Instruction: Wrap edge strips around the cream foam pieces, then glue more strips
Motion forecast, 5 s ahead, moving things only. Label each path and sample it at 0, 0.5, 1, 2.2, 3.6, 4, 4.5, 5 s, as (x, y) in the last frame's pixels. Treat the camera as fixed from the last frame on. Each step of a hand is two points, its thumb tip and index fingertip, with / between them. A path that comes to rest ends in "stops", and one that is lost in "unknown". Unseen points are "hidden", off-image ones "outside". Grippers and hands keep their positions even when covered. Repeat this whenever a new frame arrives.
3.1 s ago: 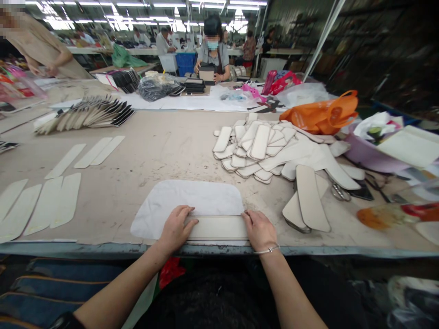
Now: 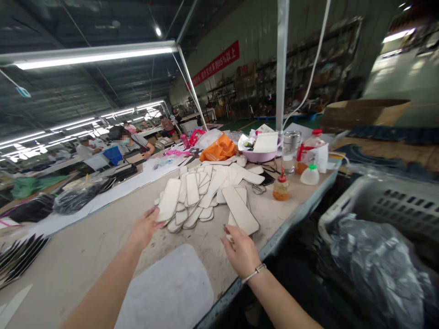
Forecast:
cream foam piece with glued strip: (169, 199) (163, 206) stops
dark-edged cream foam piece: (240, 210) (238, 208) (217, 232) hidden (185, 295) stops
thin cream strip: outside outside outside outside outside (160, 309) (172, 294) (172, 295)
left hand: (162, 210)/(162, 209) (236, 213)/(232, 211) (212, 229)/(212, 221) outside unknown
right hand: (226, 236)/(224, 224) (244, 229)/(250, 211) (220, 254)/(214, 243) unknown

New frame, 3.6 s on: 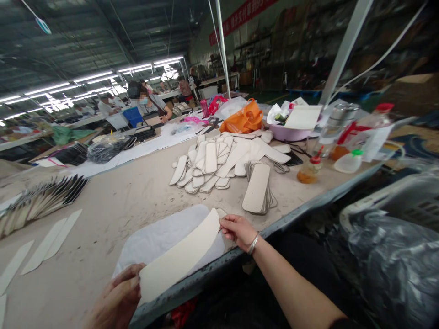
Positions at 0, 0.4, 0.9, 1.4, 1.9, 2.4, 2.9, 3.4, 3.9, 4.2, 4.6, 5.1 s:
thin cream strip: (180, 258) (181, 245) (189, 237) (188, 238) (188, 239) (188, 240) (190, 240) (190, 240) (190, 241) stops
right hand: (219, 221)/(222, 225) (221, 218)/(226, 218) (227, 218)/(227, 216) (226, 218)/(228, 217) (226, 218)/(228, 217) (226, 218)/(227, 217) (226, 218)/(228, 217) (226, 218)/(227, 217) (226, 218)/(226, 217) (226, 218)/(226, 217) (226, 219)/(226, 217) (226, 216)/(226, 209)

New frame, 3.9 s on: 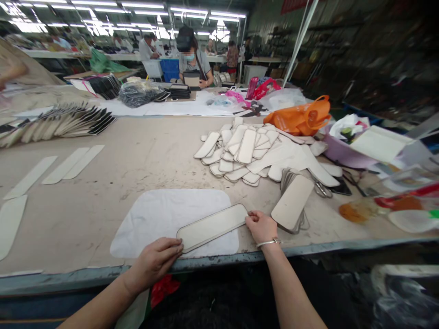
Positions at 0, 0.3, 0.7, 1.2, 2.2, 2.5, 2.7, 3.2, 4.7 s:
dark-edged cream foam piece: (212, 228) (212, 228) (212, 228) (212, 228) (212, 228) (212, 228) (212, 228) (211, 225) (259, 143)
thin cream strip: (212, 228) (212, 228) (213, 227) (211, 227) (212, 221) (214, 221) (207, 225) (205, 221) (259, 143)
dark-edged cream foam piece: (293, 202) (293, 202) (293, 202) (293, 202) (293, 202) (293, 202) (293, 202) (293, 202) (302, 193)
left hand: (176, 254)/(186, 248) (177, 254)/(186, 249) (177, 255)/(186, 250) (176, 255)/(186, 250) (223, 256)/(219, 225) (210, 261)/(207, 229) (189, 264)/(192, 234) (188, 248)/(191, 232) (293, 209)/(294, 188)
right hand: (249, 218)/(248, 215) (249, 218)/(248, 216) (249, 218)/(248, 216) (252, 217)/(252, 208) (229, 224)/(233, 207) (229, 224)/(233, 207) (226, 227)/(232, 208) (233, 222)/(241, 205) (246, 247)/(243, 244)

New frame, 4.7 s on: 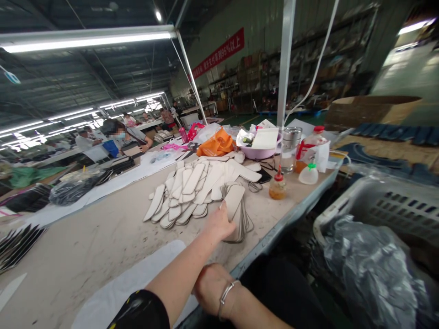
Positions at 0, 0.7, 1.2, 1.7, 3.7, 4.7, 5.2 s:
dark-edged cream foam piece: (233, 203) (165, 303) (168, 303) (171, 303) (141, 314) stops
thin cream strip: outside outside outside outside outside (161, 303) (162, 301)
left hand: (230, 222)/(224, 203) outside/(149, 317) outside outside outside outside outside
right hand: (194, 294)/(195, 291) (190, 300)/(184, 275) unknown

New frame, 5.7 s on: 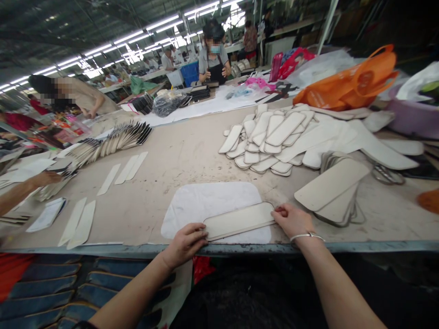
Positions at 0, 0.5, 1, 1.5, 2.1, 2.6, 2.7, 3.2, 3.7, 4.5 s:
dark-edged cream foam piece: (239, 222) (239, 222) (239, 222) (239, 222) (239, 222) (239, 222) (239, 222) (239, 222) (243, 224) (281, 115)
thin cream strip: (239, 221) (235, 222) (235, 222) (235, 222) (231, 222) (240, 217) (244, 217) (232, 220) (230, 218) (262, 119)
left hand: (204, 240)/(208, 234) (204, 242)/(211, 238) (203, 241)/(212, 238) (204, 242)/(211, 238) (204, 242)/(212, 240) (225, 232)/(226, 213) (254, 245)/(247, 214) (213, 246)/(214, 223) (213, 232)/(214, 222) (284, 114)/(265, 114)
right hand: (275, 213)/(275, 213) (276, 213)/(274, 213) (277, 214)/(274, 212) (276, 213)/(276, 214) (233, 241)/(235, 215) (258, 224)/(263, 206) (259, 224)/(263, 206) (255, 226)/(263, 205) (262, 220)/(270, 201) (270, 239)/(272, 237)

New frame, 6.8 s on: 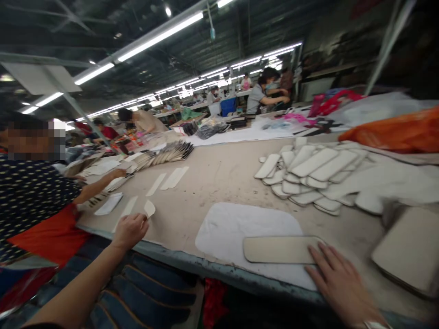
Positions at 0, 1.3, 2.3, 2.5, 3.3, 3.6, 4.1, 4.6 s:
thin cream strip: (148, 210) (326, 258) (298, 249) (295, 248) stops
left hand: (148, 222)/(147, 223) (262, 229)/(258, 224) (252, 242)/(247, 248) (249, 244)/(246, 249) (251, 247)/(246, 251) (250, 255)/(247, 242) (249, 262)/(256, 260) (248, 261)/(256, 260)
right hand: (310, 270)/(311, 250) (319, 249)/(312, 251) (329, 248)/(330, 248) stops

